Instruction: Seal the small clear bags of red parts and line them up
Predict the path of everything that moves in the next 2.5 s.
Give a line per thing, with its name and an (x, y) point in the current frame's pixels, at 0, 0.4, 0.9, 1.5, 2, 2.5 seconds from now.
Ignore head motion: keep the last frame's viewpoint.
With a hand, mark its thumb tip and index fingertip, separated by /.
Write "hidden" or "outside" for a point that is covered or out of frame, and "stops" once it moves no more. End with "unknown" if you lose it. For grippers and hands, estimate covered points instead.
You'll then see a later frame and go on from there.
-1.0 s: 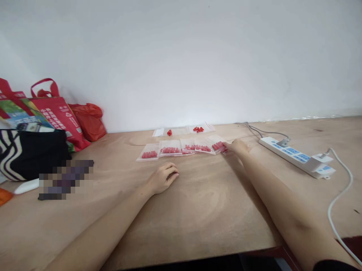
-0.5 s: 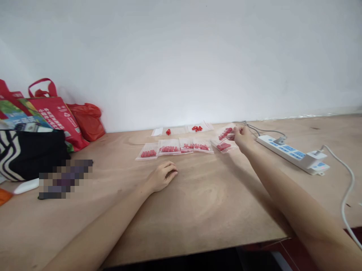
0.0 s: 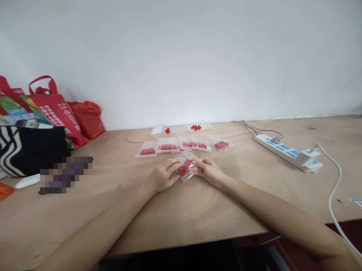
left hand: (180, 175)/(184, 166) (177, 173)/(180, 172) (182, 176)/(186, 174) (172, 173)/(175, 171) stops
right hand: (194, 159)/(201, 162) (195, 175)/(192, 164) (189, 173)/(189, 173) (194, 167)/(194, 170) stops

